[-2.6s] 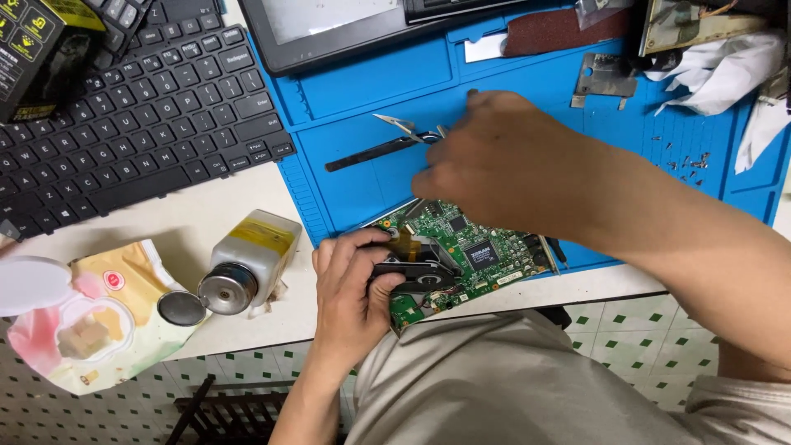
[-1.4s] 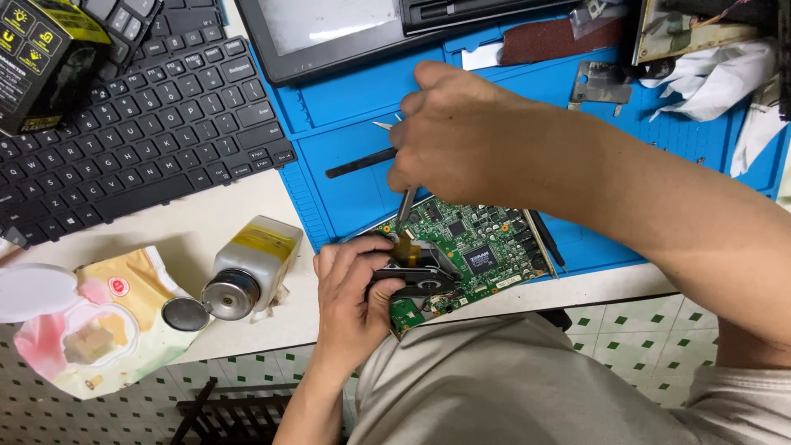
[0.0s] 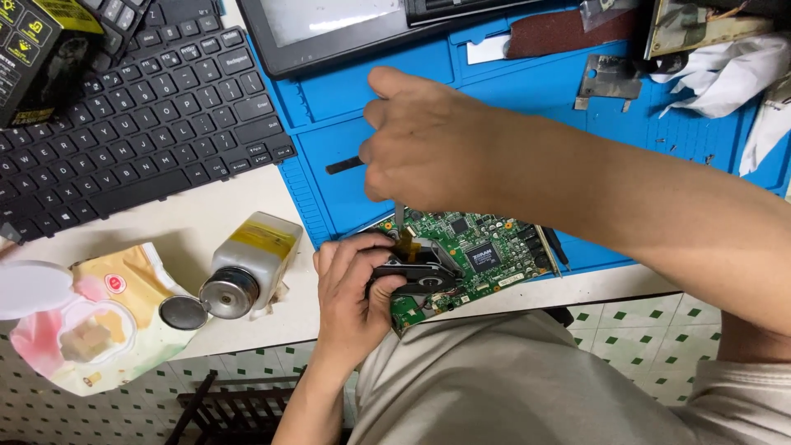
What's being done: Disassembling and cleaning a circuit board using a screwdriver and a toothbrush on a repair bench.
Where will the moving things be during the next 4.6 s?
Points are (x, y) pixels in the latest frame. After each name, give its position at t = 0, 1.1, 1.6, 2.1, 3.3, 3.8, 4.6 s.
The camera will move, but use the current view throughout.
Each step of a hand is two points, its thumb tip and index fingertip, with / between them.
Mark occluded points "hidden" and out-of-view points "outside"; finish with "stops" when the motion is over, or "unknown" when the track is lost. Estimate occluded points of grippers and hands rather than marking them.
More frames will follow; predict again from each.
silver tweezers: (399, 215) hidden hidden (404, 221) (425, 243) (425, 229) (436, 216)
right hand: (407, 167)/(429, 193) (361, 187)/(376, 199) (386, 182)/(409, 184) (401, 184)/(417, 194) (428, 247)/(420, 257) (423, 243)/(422, 256) (426, 235)/(410, 239)

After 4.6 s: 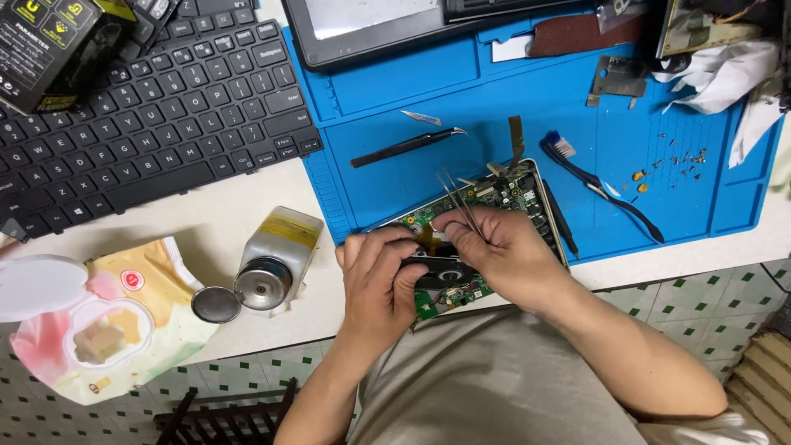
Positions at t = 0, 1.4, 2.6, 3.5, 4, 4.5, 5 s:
silver tweezers: (461, 206) (461, 259) (465, 289) (468, 291) (470, 291) stops
left hand: (426, 267)/(419, 253) (404, 238)/(410, 243) (432, 234)/(434, 236) (422, 237)/(435, 239) (421, 238)/(432, 241) (413, 245)/(428, 248) (416, 254)/(421, 257)
right hand: (452, 225)/(434, 231) (449, 269)/(448, 258) (480, 273)/(454, 258) (483, 269)/(458, 254) (483, 272)/(458, 254) (484, 272)/(456, 257) (466, 274)/(454, 269)

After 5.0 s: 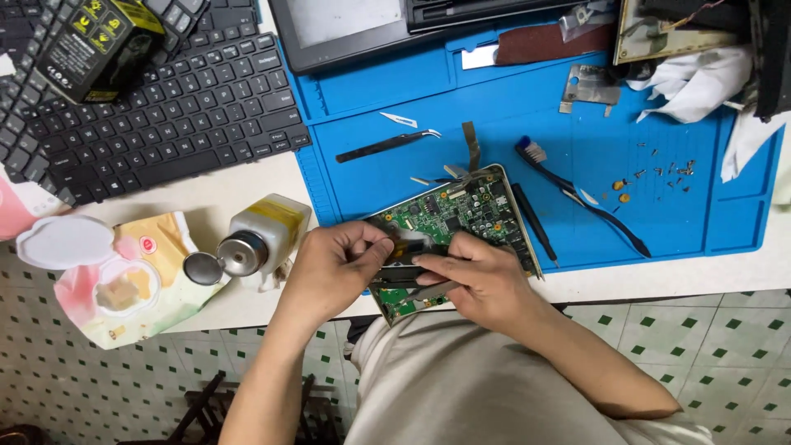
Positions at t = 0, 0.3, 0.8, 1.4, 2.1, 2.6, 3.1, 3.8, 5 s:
silver tweezers: (433, 290) (433, 296) (438, 303) (440, 301) (434, 301) (437, 302) (445, 284) (449, 271) (469, 294)
left hand: (383, 249)/(389, 252) (381, 259)/(383, 262) (371, 248)/(372, 255) (359, 231)/(364, 238) (381, 241)/(385, 246) (369, 240)/(377, 227) (334, 286)/(358, 259) (383, 285)/(375, 281) (374, 260)/(377, 246)
right hand: (428, 271)/(415, 265) (428, 271)/(413, 268) (438, 268)/(410, 263) (454, 270)/(410, 263) (451, 266)/(410, 263) (438, 271)/(410, 265) (425, 274)/(415, 264) (430, 268)/(419, 259) (444, 310)/(442, 278)

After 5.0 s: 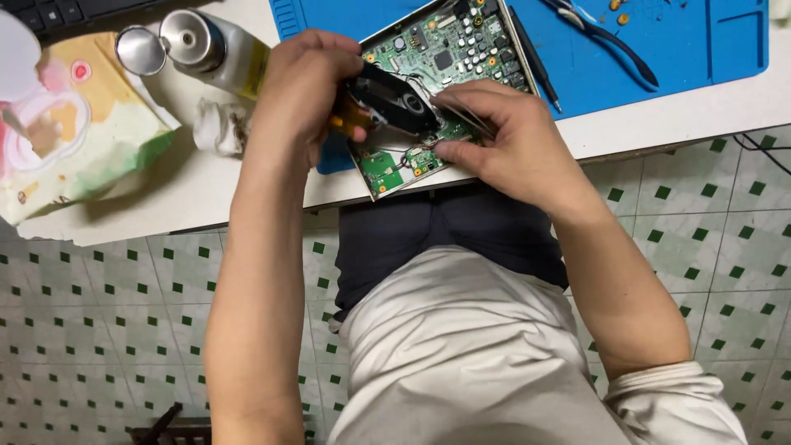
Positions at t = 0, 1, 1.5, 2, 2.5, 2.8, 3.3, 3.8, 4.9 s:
black optical drive mechanism with orange ribbon cable: (388, 103) (378, 102) (366, 108) (365, 102) (359, 112) (365, 108) (406, 117) (458, 63) (460, 92)
silver tweezers: (467, 117) (453, 99) (480, 94) (468, 92) (490, 50) (485, 79) (473, 55) (512, 39) (537, 39)
left hand: (355, 63)/(359, 54) (338, 65)/(343, 58) (318, 85)/(332, 63) (312, 67)/(329, 54) (307, 76)/(325, 66) (315, 73)/(329, 65) (403, 139)/(406, 120) (488, 74)/(485, 65) (420, 79)/(425, 57)
right hand: (438, 148)/(435, 100) (432, 121)/(426, 104) (453, 105)/(434, 91) (452, 104)/(433, 91) (474, 78)/(453, 61) (473, 74)/(451, 53) (455, 64)/(441, 46) (487, 62)/(461, 47) (510, 57)/(500, 46)

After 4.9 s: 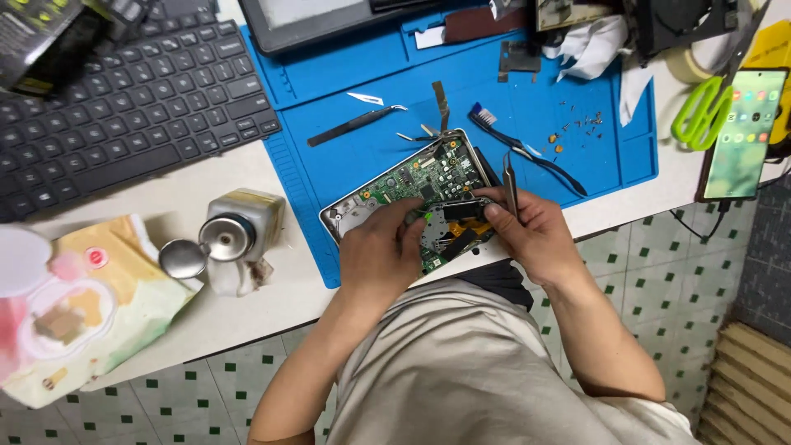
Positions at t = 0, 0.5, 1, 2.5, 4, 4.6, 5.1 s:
silver tweezers: (509, 185) (527, 201) (529, 204) (508, 208) (512, 174) stops
black precision screwdriver: (487, 168) (487, 168) (487, 168) (487, 168) (504, 170) (546, 161) (500, 191)
left hand: (420, 220)/(421, 200) (425, 222)/(426, 210) (421, 221)/(424, 214) (419, 218)/(420, 214) (419, 224)/(415, 211) (423, 237)/(408, 222) (419, 238)/(408, 221)
right hand: (490, 199)/(479, 185) (489, 207)/(476, 192) (488, 205)/(477, 190) (483, 212)/(487, 196) (517, 193)/(524, 187) (504, 194)/(567, 141) (477, 204)/(542, 184)

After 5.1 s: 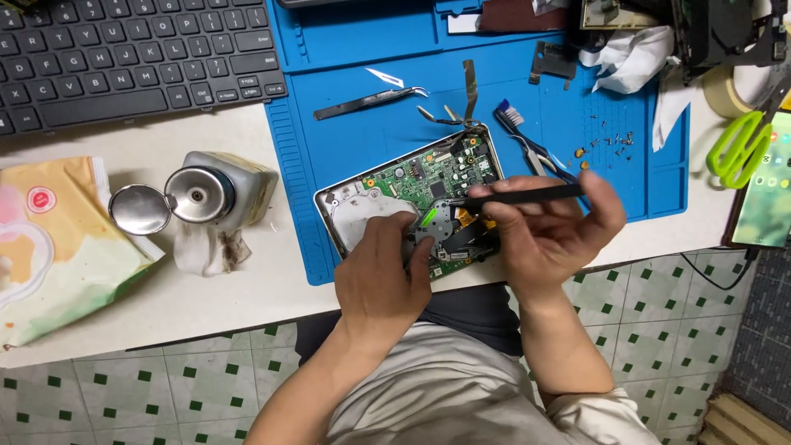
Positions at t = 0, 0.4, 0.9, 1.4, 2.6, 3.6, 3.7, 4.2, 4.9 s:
black precision screwdriver: (524, 195) (500, 212) (501, 206) (480, 204) (473, 203) (473, 207) (469, 209) (478, 204) (473, 207)
left hand: (423, 239)/(413, 219) (429, 239)/(413, 213) (430, 239)/(413, 215) (431, 242)/(414, 215) (431, 241)/(408, 216) (430, 240)/(427, 200) stops
right hand: (498, 204)/(584, 181) (470, 211)/(550, 198) (470, 209)/(545, 191) (455, 211)/(506, 191) (455, 206)/(497, 193) (455, 212)/(493, 201) (451, 211)/(497, 200) (459, 209)/(503, 193) (452, 217)/(500, 198)

